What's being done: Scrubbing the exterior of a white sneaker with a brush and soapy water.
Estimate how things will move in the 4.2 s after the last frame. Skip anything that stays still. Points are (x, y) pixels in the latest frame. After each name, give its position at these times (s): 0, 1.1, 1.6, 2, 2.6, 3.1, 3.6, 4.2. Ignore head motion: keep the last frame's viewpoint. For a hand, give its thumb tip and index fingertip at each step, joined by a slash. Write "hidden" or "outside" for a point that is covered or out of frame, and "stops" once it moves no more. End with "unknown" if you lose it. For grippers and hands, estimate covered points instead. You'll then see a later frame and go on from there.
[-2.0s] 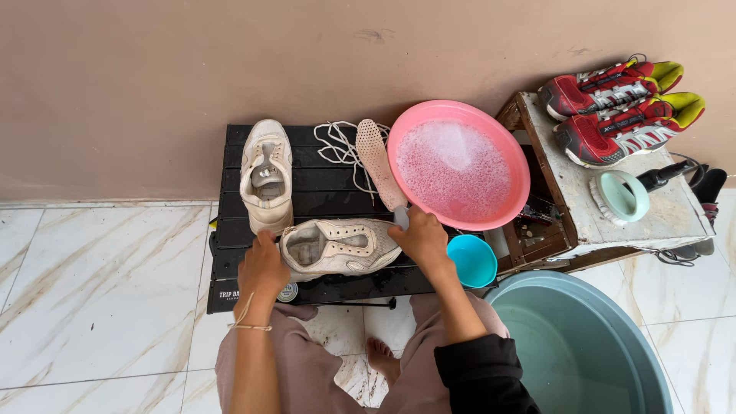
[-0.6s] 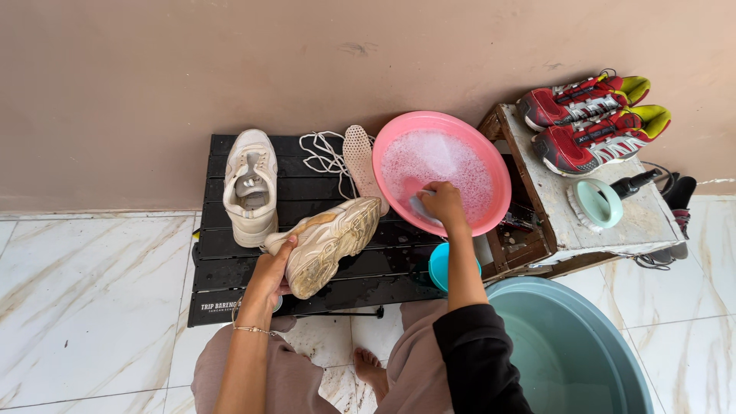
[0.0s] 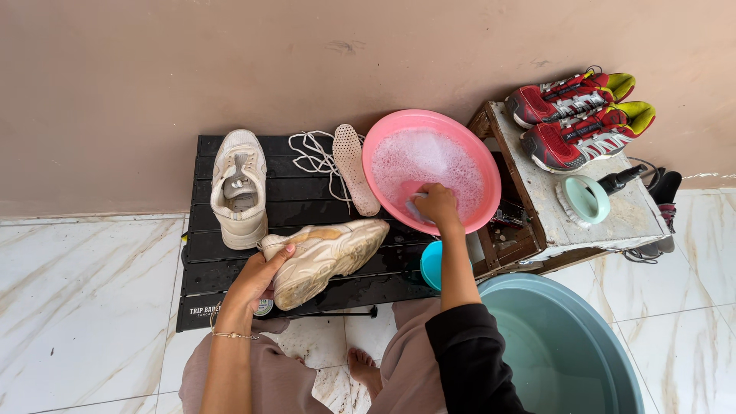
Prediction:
white sneaker: (323, 258) (306, 244) (310, 241) (313, 246) (315, 253) (319, 247) (326, 251) (329, 248)
grey-blue scrub brush: (417, 208) (337, 227) (320, 267) (344, 244) (342, 242) (332, 258) (349, 234) (352, 234)
left hand: (297, 240)/(287, 259) (280, 223)/(265, 237) (284, 226)/(267, 239) (285, 228)/(269, 242) (290, 239)/(276, 250) (292, 232)/(281, 240) (299, 233)/(285, 238) (306, 230)/(291, 232)
right hand: (415, 200)/(415, 198) (332, 215)/(343, 230) (289, 262)/(321, 273) (323, 238)/(343, 247) (324, 237)/(341, 245) (311, 254)/(330, 259) (336, 227)/(357, 235) (337, 228)/(362, 240)

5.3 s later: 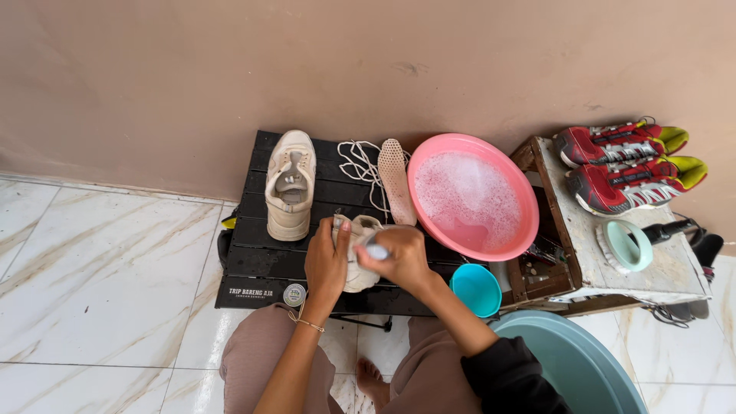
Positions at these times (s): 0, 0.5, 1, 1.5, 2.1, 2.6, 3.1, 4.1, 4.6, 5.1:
white sneaker: (363, 250) (366, 253) (384, 266) (376, 273) (363, 266) (361, 268) (360, 264) (372, 267) (369, 265) (363, 268)
grey-blue scrub brush: (377, 251) (374, 232) (362, 233) (403, 233) (386, 248) (375, 246) (375, 237) (367, 234) (382, 225) (361, 243)
left hand: (345, 222)/(342, 225) (339, 224)/(345, 229) (346, 235)/(345, 237) (355, 323)/(339, 257) (364, 269)/(340, 247) (362, 271)/(339, 252) (359, 263)/(339, 243) (360, 268)/(345, 245) stops
right hand: (354, 243)/(383, 258) (359, 224)/(385, 236) (348, 227)/(371, 242) (392, 223)/(407, 246) (369, 237)/(392, 256) (359, 243)/(383, 251) (358, 229)/(376, 246) (351, 236)/(376, 239) (367, 223)/(390, 234) (346, 237)/(365, 246)

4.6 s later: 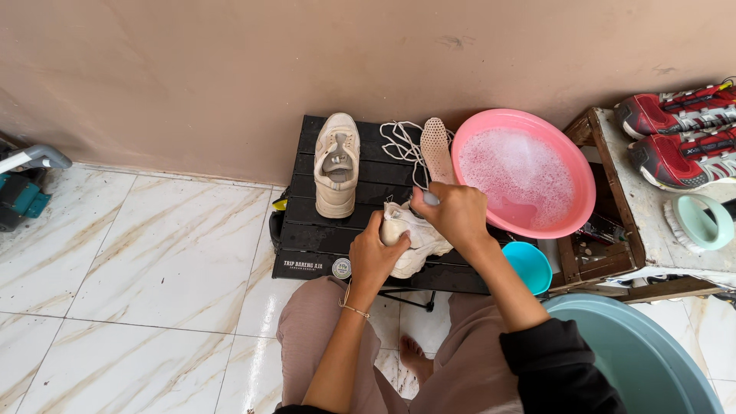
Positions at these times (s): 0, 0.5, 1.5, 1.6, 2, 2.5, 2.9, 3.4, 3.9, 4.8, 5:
grey-blue scrub brush: (429, 198) (409, 214) (420, 236) (435, 218) (434, 223) (424, 253) (433, 239) (417, 247) (431, 239) (446, 233) (450, 230)
left hand: (407, 235)/(391, 217) (409, 238)/(394, 217) (393, 219)/(384, 213) (394, 218)/(383, 212) (400, 217)/(393, 219) (401, 221)/(393, 224) (387, 211)/(382, 217) (384, 209)/(377, 205) (374, 208)/(367, 208) (409, 234)/(373, 223) (407, 231)/(373, 224)
right hand: (415, 196)/(437, 206) (394, 208)/(412, 217) (406, 232)/(426, 242) (422, 212)/(441, 221) (425, 220)/(438, 220) (410, 251)/(427, 259) (421, 236)/(436, 236) (400, 243)/(414, 246) (418, 238)/(431, 237) (439, 221)/(443, 220) (445, 225)/(447, 220)

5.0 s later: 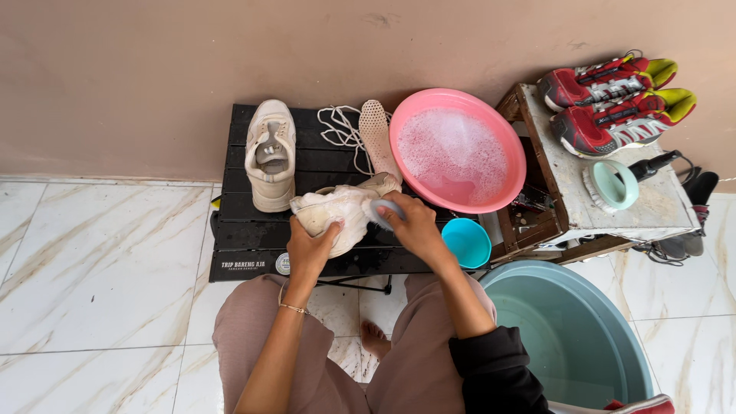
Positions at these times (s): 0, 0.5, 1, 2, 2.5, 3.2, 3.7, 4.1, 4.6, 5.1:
grey-blue scrub brush: (385, 214) (373, 209) (354, 231) (368, 205) (353, 237) (360, 234) (354, 229) (347, 239) (373, 211) (357, 254)
left hand: (341, 219)/(308, 215) (321, 211)/(296, 214) (322, 210)/(301, 211) (319, 209)/(304, 212) (319, 209)/(303, 213) (323, 205)/(310, 208) (321, 209)/(308, 213) (332, 208)/(317, 210) (339, 207)/(322, 207) (345, 221)/(324, 214)
right hand: (379, 210)/(382, 204) (356, 219)/(369, 226) (332, 248)/(347, 252) (347, 227)/(359, 228) (334, 253)/(349, 256) (341, 250)/(353, 255) (334, 246)/(346, 251) (324, 270)/(340, 272) (353, 225)/(365, 227) (334, 277)/(352, 284)

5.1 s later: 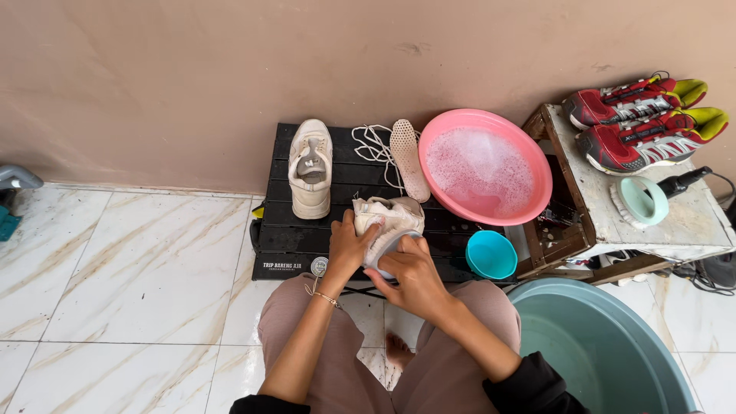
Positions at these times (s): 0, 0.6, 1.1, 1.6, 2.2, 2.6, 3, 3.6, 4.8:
white sneaker: (386, 225) (386, 224) (378, 230) (380, 221) (376, 221) (372, 218) (367, 216) (372, 215) (387, 214)
grey-blue scrub brush: (391, 251) (389, 232) (397, 213) (374, 232) (383, 235) (395, 224) (407, 206) (403, 227) (381, 234)
left hand: (379, 224)/(358, 219) (364, 219)/(354, 218) (358, 216)/(344, 212) (354, 213)/(341, 210) (346, 199)/(339, 197) (340, 200)/(336, 196) (336, 200)/(332, 198) (335, 197)/(331, 199) (389, 253)/(361, 223)
right hand: (370, 271)/(386, 278) (365, 246)/(377, 253) (381, 226)/(393, 228) (364, 242)/(374, 244) (363, 252)/(378, 255) (377, 240)/(387, 240) (390, 220)/(403, 223) (388, 235)/(398, 236) (368, 244)/(370, 236)

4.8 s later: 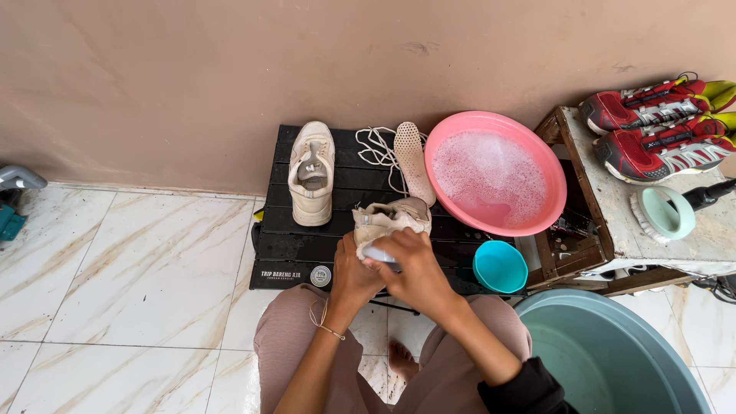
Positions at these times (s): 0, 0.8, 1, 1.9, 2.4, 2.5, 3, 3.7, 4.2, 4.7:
grey-blue scrub brush: (381, 252) (373, 212) (382, 206) (365, 223) (388, 209) (388, 208) (377, 220) (394, 215) (379, 234) (402, 209)
left hand: (390, 268)/(361, 235) (391, 269)/(357, 231) (390, 268)/(358, 232) (386, 265)/(352, 231) (389, 267)/(353, 224) (391, 263)/(355, 226) (381, 253)/(352, 229) (394, 263)/(354, 225) (385, 263)/(349, 226) (387, 263)/(347, 226)
right hand: (367, 262)/(369, 254) (355, 216)/(370, 211) (369, 210)/(380, 204) (348, 221)/(355, 223) (367, 228)/(371, 228) (368, 226)/(373, 226) (354, 246)/(357, 245) (377, 243)/(384, 245) (366, 263)/(376, 266) (390, 219)/(395, 219)

